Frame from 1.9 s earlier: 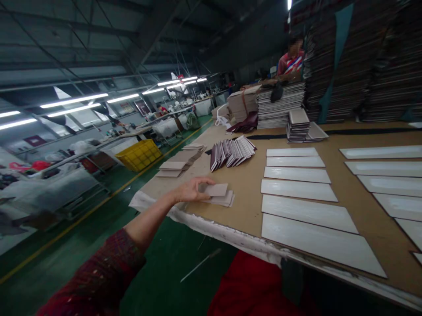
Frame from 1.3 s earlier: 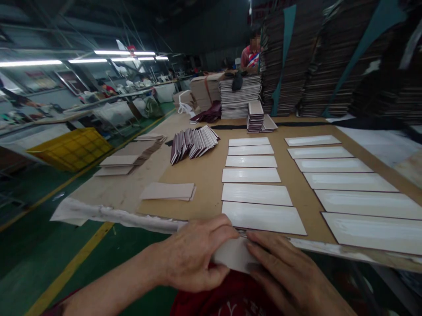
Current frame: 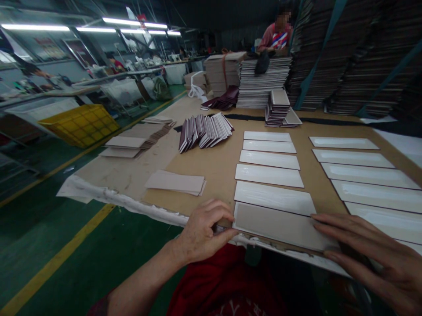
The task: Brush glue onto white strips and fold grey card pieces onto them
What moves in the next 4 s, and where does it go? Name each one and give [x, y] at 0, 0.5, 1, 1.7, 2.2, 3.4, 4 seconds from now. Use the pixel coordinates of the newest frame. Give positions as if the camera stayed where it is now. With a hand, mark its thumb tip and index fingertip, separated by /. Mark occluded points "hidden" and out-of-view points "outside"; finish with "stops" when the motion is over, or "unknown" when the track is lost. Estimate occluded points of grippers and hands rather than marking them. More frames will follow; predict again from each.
grey card piece: [282, 226] [281, 226] [281, 225] [279, 226] [277, 224] [273, 223] [272, 223]
white glued strip: [280, 228] [280, 228] [280, 228] [280, 228] [280, 228] [280, 228] [272, 224]
left hand: [239, 231]/[236, 224] [236, 226]/[241, 219] [234, 223]/[241, 216] [235, 222]/[242, 218] [234, 222]/[243, 220] [232, 223]/[242, 223] [237, 227]/[241, 221]
right hand: [330, 254]/[315, 225] [326, 249]/[310, 223] [322, 247]/[308, 221] [321, 249]/[306, 222] [320, 244]/[304, 222] [326, 250]/[309, 231] [317, 255]/[306, 231]

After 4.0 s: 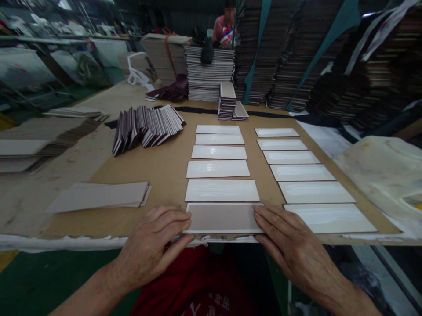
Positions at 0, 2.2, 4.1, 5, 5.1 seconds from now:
grey card piece: [224, 218] [269, 93] hidden hidden hidden
white glued strip: [224, 219] [269, 91] hidden hidden hidden
grey card piece: [99, 197] [99, 197] [99, 197] [112, 200] [114, 199]
right hand: [261, 235]/[252, 217] [266, 95]/[269, 98] [248, 156]/[242, 149] unknown

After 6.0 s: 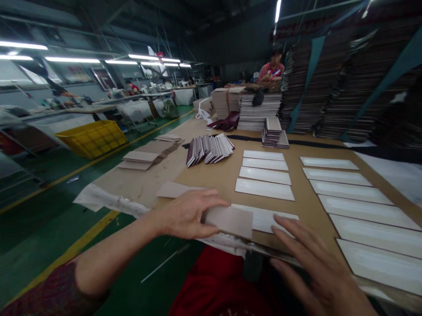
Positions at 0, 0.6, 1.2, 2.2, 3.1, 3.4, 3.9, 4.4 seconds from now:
grey card piece: [221, 219] [299, 202] [266, 217] [263, 216] [263, 216] [264, 216] [264, 216] [266, 213]
left hand: [217, 229]/[228, 208] [227, 222]/[230, 194] [234, 224]/[239, 204] [236, 221]/[239, 205] [236, 221]/[239, 209] [236, 222]/[239, 210] [234, 221]/[239, 211] [233, 220]/[239, 212]
right hand: [284, 264]/[273, 235] [332, 240]/[326, 216] [305, 236]/[295, 219] [299, 235]/[289, 218] [300, 236]/[289, 219] [300, 236]/[290, 220] [303, 237]/[288, 221] [303, 233]/[288, 226]

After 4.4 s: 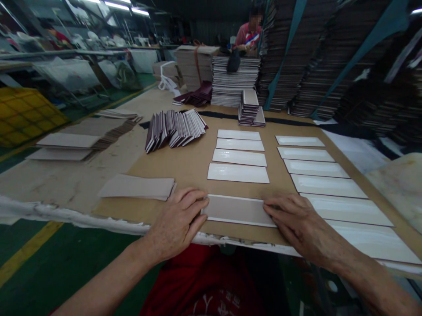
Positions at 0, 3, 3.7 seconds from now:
left hand: [204, 214]/[211, 203] [200, 203]/[206, 179] [187, 239]/[191, 204]
right hand: [276, 218]/[262, 211] [270, 154]/[265, 157] [284, 245]/[280, 217]

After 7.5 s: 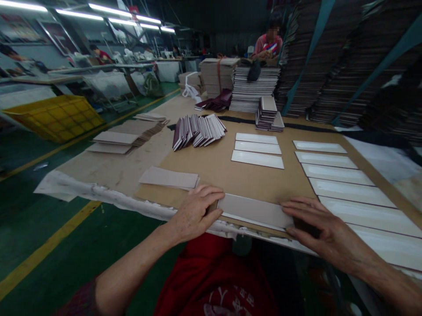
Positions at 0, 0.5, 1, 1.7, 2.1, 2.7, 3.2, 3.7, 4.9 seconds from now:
grey card piece: [254, 211] [256, 213] [256, 213] [254, 210] [254, 211] [253, 209] [251, 209] [255, 210] [295, 109]
white glued strip: [253, 213] [253, 213] [253, 213] [253, 213] [253, 213] [254, 210] [252, 209] [255, 211] [295, 109]
left hand: [222, 211]/[227, 197] [225, 214]/[227, 196] [224, 213]/[229, 198] [223, 211]/[227, 200] [222, 212]/[227, 200] [222, 212]/[227, 200] [230, 215]/[232, 202] [228, 229]/[227, 201] unknown
right hand: [290, 228]/[281, 211] [290, 231]/[282, 211] [290, 230]/[281, 211] [291, 227]/[280, 210] [291, 226]/[279, 211] [291, 227]/[279, 212] [271, 233]/[269, 212] [297, 235]/[290, 210] [298, 121]/[301, 119]

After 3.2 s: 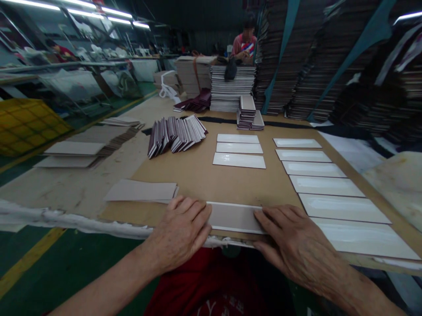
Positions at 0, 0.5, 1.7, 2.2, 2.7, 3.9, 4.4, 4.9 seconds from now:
grey card piece: [233, 217] [238, 218] [271, 108] [257, 113] [258, 120] stops
white glued strip: [233, 218] [238, 218] [271, 108] [256, 114] hidden hidden hidden hidden
grey card piece: [141, 190] [141, 190] [141, 190] [141, 190] [141, 190] [155, 194] [154, 191] [179, 213]
left hand: [211, 226]/[214, 211] [212, 241]/[208, 210] unknown
right hand: [255, 240]/[253, 217] [281, 238]/[272, 212] [275, 119]/[278, 117] [254, 129]/[257, 124] [267, 153]/[264, 155] unknown

